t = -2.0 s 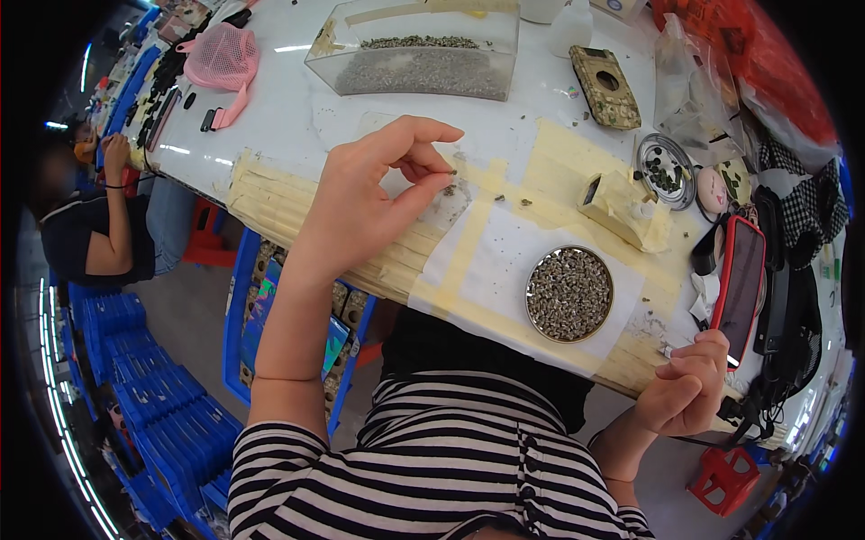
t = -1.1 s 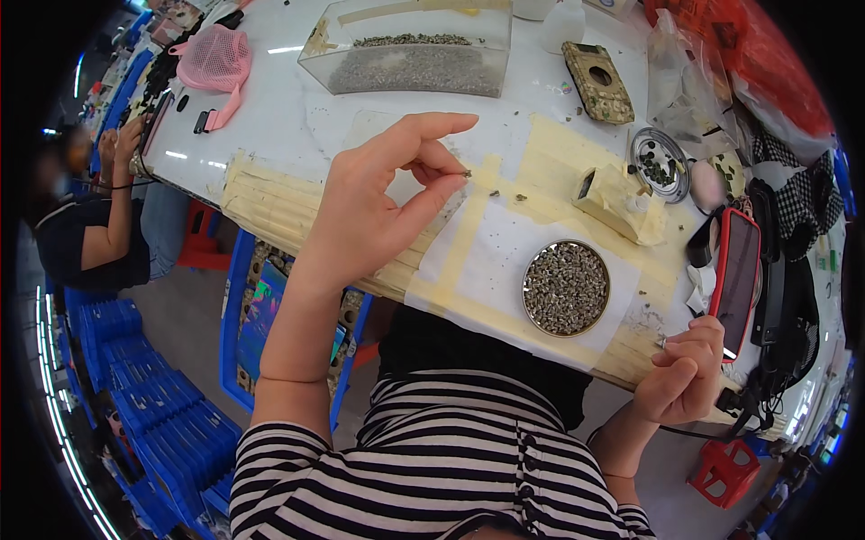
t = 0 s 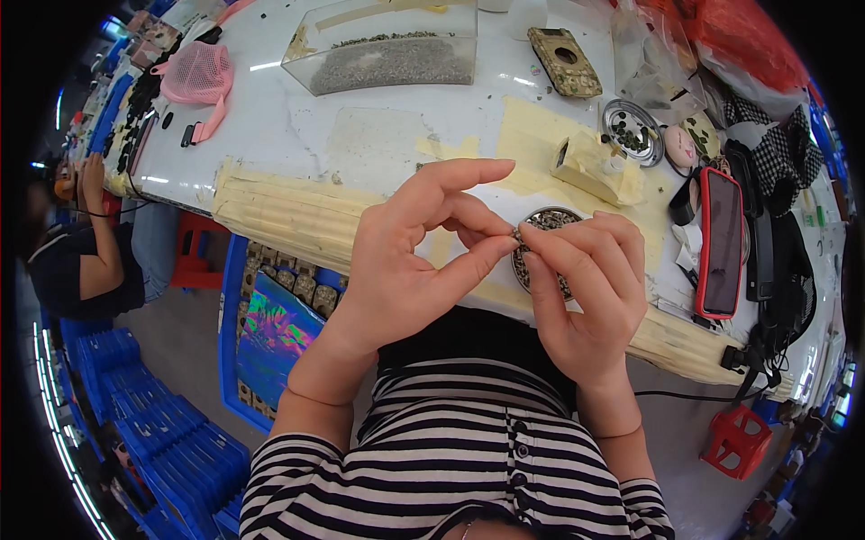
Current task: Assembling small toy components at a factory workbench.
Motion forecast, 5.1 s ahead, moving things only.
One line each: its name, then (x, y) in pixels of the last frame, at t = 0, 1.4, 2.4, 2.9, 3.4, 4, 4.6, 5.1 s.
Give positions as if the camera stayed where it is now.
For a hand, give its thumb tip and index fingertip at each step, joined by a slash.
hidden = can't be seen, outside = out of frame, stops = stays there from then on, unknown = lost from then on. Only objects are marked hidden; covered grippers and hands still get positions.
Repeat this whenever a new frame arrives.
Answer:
tiny olive toy component: hidden hidden hidden (547, 236) (547, 246) (550, 258) (553, 245) (558, 250)
left hand: (501, 249)/(501, 165) outside (517, 210)/(533, 197) (535, 243)/(540, 219) (534, 252)/(540, 230) (537, 263)/(544, 247) (537, 253)/(540, 235) (542, 258)/(548, 241)
right hand: (530, 254)/(532, 230) (599, 258)/(605, 244) (571, 269)/(582, 249) (557, 258)/(567, 233) (556, 264)/(572, 245) (557, 267)/(572, 248) (565, 265)/(573, 243) (561, 257)/(575, 249)

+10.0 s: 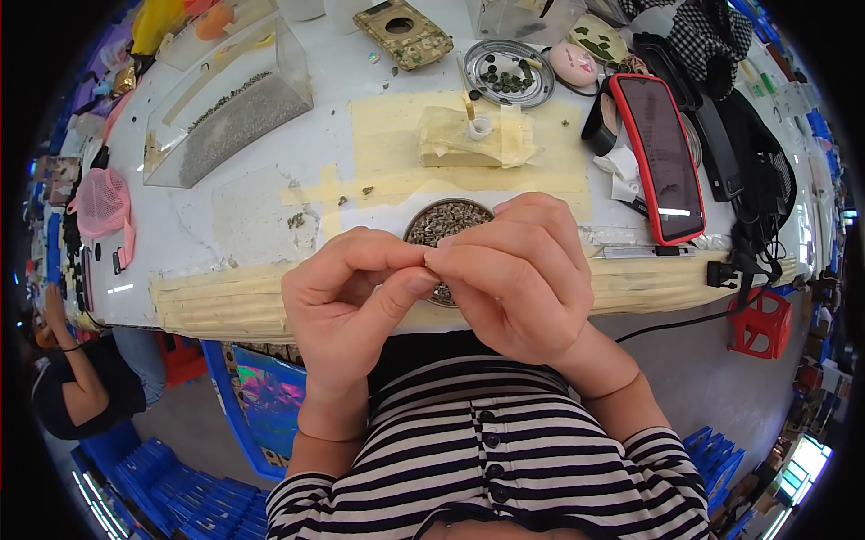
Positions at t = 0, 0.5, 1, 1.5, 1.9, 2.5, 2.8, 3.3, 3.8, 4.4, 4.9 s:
tiny olive toy component: (428, 265) (429, 267) (430, 270) (435, 272) (445, 253) (443, 250) (439, 245) (450, 205) stops
left hand: (422, 276)/(418, 255) (421, 279)/(426, 265) (423, 285)/(427, 263) (426, 286)/(421, 263) (430, 269)/(424, 251) (430, 257)/(420, 241) (427, 252)/(417, 235) (436, 214)/(428, 202) (431, 216)/(424, 205) unknown
right hand: (444, 272)/(444, 249) (447, 281)/(435, 254) (447, 280)/(444, 253) (447, 275)/(448, 254) (453, 257)/(458, 240) (454, 257)/(459, 242) (451, 257)/(458, 240) (481, 214)/(481, 192) (494, 114)/(492, 92) (479, 117)/(487, 104) (479, 114)/(494, 104)

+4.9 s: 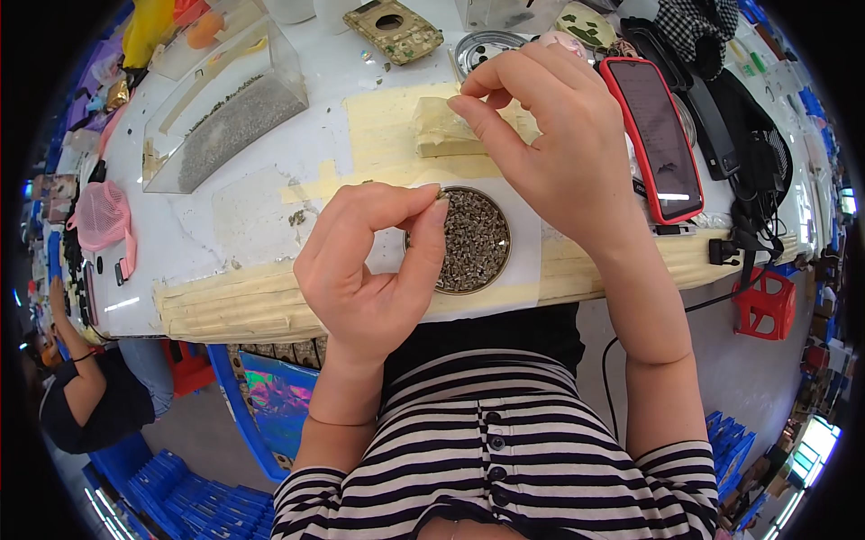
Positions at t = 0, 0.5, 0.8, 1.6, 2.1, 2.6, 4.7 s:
glue needle with tan handle: hidden hidden hidden (485, 102) (521, 94) (489, 148) (483, 150)
right hand: (473, 103)/(487, 92) (469, 94)/(486, 87) (477, 94)/(492, 88) (500, 103)/(518, 95) (533, 91)/(552, 93) (518, 122)/(498, 120) (508, 128)/(484, 131)

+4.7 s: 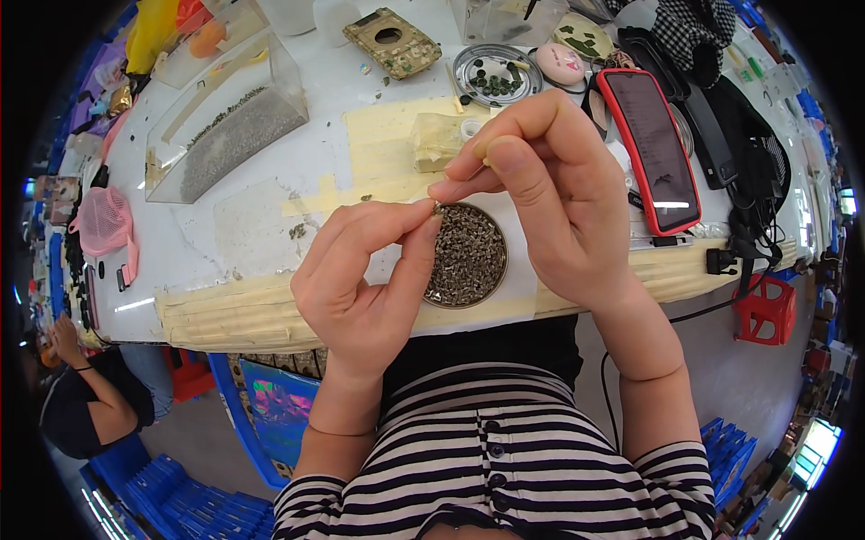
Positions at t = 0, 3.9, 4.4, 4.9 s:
glue needle with tan handle: (478, 167) (478, 164) (499, 146) (510, 112)
right hand: (503, 145)/(480, 149) (499, 141)/(475, 146) (518, 124)/(498, 130) (523, 97)/(536, 98)

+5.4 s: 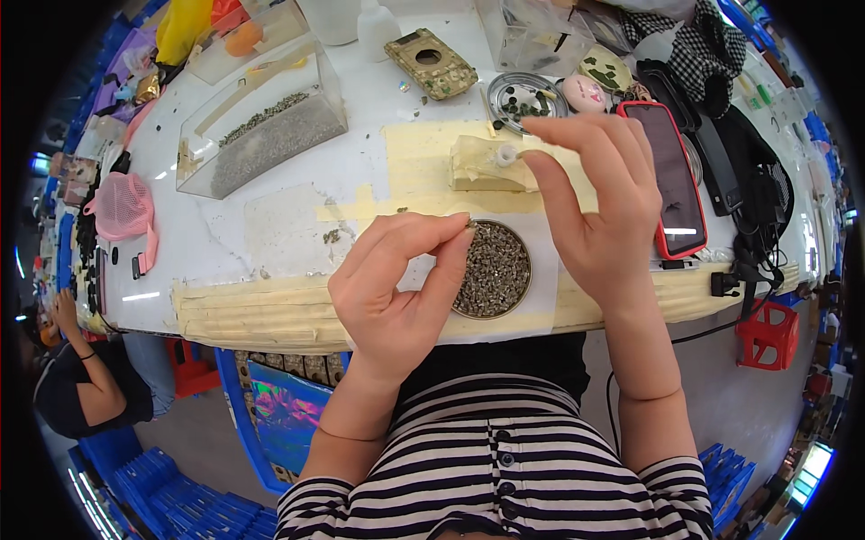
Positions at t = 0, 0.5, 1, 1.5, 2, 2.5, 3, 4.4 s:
tiny olive toy component: (470, 223) (480, 230) stops
left hand: (460, 235)/(454, 216) (465, 241)/(464, 217) stops
right hand: (533, 154)/(540, 137) (487, 245)/(493, 227) (494, 239)/(501, 225) (495, 234)/(499, 231) (496, 230)/(502, 230) (496, 229)/(502, 230) (499, 229)/(503, 230) (490, 231)/(500, 228)

